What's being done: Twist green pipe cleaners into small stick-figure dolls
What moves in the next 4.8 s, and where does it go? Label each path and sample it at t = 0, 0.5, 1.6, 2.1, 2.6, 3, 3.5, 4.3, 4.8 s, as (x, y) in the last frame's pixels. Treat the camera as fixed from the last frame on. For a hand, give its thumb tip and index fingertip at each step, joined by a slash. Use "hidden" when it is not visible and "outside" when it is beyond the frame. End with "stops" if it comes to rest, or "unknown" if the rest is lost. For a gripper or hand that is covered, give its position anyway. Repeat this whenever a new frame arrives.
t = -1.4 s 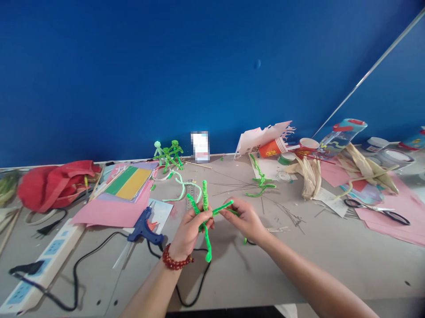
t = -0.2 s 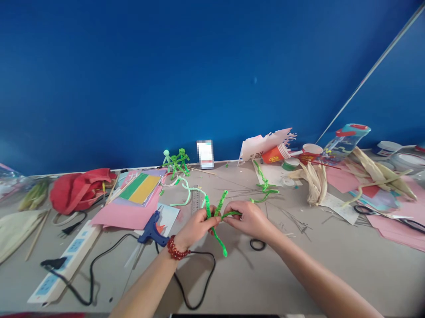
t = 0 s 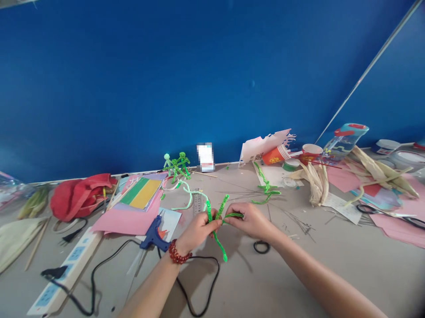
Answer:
green pipe cleaner stick-figure doll: (216, 222) (213, 223) (211, 223) (214, 226) (211, 221) (207, 216) (210, 224) (213, 227) (212, 227)
left hand: (223, 220)/(215, 229) (221, 219)/(217, 224) (218, 218)/(216, 223) (222, 222)/(218, 229) (219, 216)/(216, 222) (213, 211)/(210, 221) (217, 220)/(216, 227) (222, 224)/(217, 230) (220, 226)/(216, 230)
right hand: (227, 219)/(228, 222) (222, 219)/(222, 224) (225, 221)/(223, 225) (228, 221)/(226, 224) (223, 221)/(223, 227) (226, 220)/(219, 219) (220, 224)/(222, 228) (227, 227)/(226, 228) (225, 227)/(226, 232)

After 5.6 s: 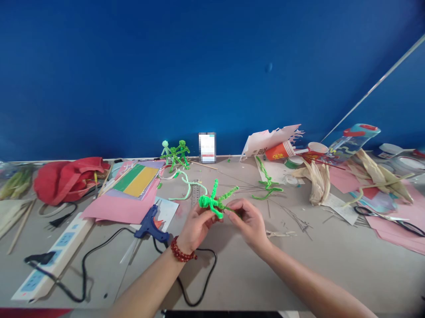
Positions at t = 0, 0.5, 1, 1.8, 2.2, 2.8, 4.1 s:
green pipe cleaner stick-figure doll: (214, 204) (215, 203) (215, 204) (220, 208) (222, 210) stops
left hand: (217, 208)/(214, 203) (219, 209)/(217, 211) (217, 208)/(216, 211) (216, 209)/(218, 216) (222, 215)/(224, 219) (221, 213)/(223, 216) (220, 211)/(226, 210)
right hand: (228, 210)/(231, 214) (223, 216)/(225, 218) (221, 220)/(221, 221) (226, 211)/(229, 213) (228, 211)/(229, 211) (225, 212)/(230, 213) (224, 210)/(231, 211)

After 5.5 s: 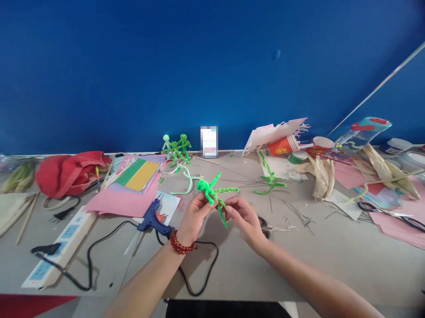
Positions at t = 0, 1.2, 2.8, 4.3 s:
green pipe cleaner stick-figure doll: (214, 195) (216, 198) (214, 196) (229, 196)

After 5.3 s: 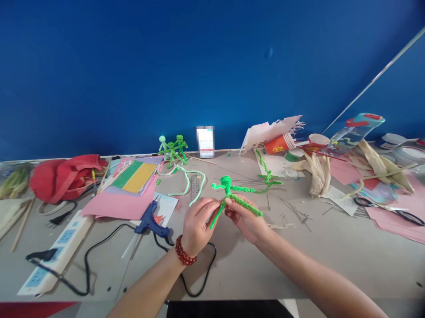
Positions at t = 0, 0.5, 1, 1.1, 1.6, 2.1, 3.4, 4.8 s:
right hand: (226, 200)/(229, 203) (227, 201)/(231, 205) (226, 205)/(230, 207) (226, 205)/(230, 207) (224, 207)/(227, 208) (223, 204)/(225, 211) (222, 206)/(223, 210) (223, 205)/(227, 206)

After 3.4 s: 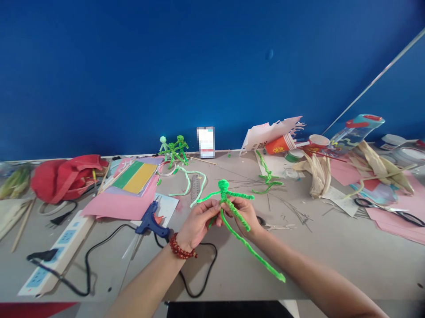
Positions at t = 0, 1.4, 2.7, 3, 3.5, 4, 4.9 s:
green pipe cleaner stick-figure doll: (224, 198) (230, 197) (229, 200) (228, 200) (232, 195) stops
left hand: (222, 206)/(220, 212) (217, 212)/(223, 205) (219, 206)/(215, 211) (219, 206)/(216, 216) (219, 209)/(222, 202) (215, 209)/(222, 202) (219, 208)/(220, 209)

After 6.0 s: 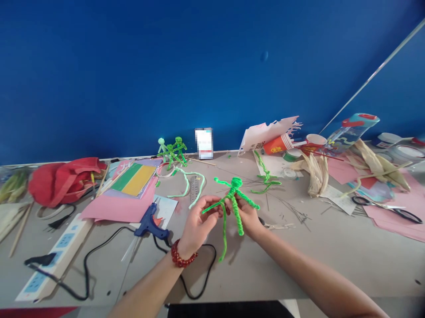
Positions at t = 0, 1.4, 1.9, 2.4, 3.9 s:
left hand: (220, 211)/(220, 202) (217, 207)/(217, 209) (218, 205)/(216, 212) (218, 205)/(214, 212) (219, 212)/(223, 207)
right hand: (223, 202)/(228, 205) (222, 205)/(224, 207) (223, 207)/(225, 211) (221, 208)/(221, 210) (224, 206)/(226, 209)

